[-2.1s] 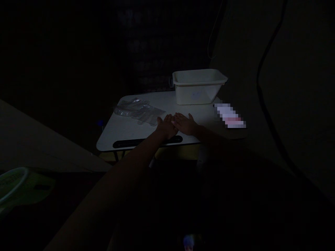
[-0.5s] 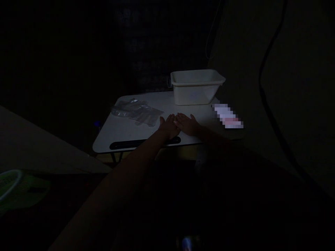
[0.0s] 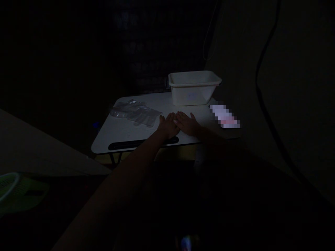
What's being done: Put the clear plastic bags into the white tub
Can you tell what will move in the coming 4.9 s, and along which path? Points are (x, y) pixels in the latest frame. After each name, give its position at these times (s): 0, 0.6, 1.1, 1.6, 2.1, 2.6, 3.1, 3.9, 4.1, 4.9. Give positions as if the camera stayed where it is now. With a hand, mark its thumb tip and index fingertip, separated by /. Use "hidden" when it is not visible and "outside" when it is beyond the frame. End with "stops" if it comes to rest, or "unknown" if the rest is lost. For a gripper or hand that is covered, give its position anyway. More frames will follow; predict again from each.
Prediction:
folded clear plastic bag: hidden hidden (177, 122) (177, 122) (176, 123) (176, 123) (175, 123) (173, 123) stops

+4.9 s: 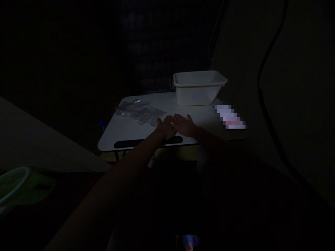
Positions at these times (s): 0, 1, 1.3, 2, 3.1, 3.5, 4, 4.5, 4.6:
left hand: (177, 127)/(174, 118) (180, 127)/(178, 116) (182, 127)/(180, 118) (183, 127)/(181, 118) (183, 126)/(181, 116) (182, 127)/(179, 118) stops
right hand: (172, 123)/(172, 118) (175, 123)/(175, 116) (177, 124)/(177, 118) (179, 124)/(179, 118) (179, 123)/(179, 116) (178, 124)/(178, 118) stops

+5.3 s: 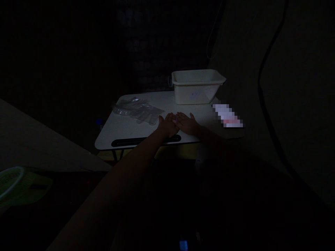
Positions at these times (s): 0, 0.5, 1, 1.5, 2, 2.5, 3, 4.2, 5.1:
folded clear plastic bag: (175, 121) (175, 121) (174, 120) (174, 120) (175, 121) (174, 121) (177, 122) (180, 121) (177, 114)

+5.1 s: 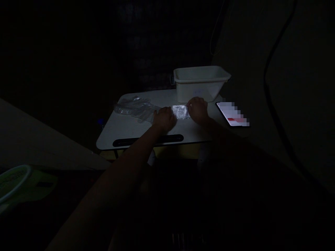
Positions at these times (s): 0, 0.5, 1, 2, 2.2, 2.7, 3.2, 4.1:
folded clear plastic bag: (180, 112) (181, 118) (177, 117) (177, 120) stops
left hand: (173, 115)/(171, 108) (177, 118)/(175, 111) (181, 123)/(178, 115) (177, 122)/(176, 115) (177, 122)/(176, 115) (178, 122)/(177, 114) (179, 122)/(177, 114) (181, 123)/(180, 114)
right hand: (188, 104)/(188, 105) (184, 121)/(183, 121) (177, 118)/(176, 110) (177, 122)/(177, 115) stops

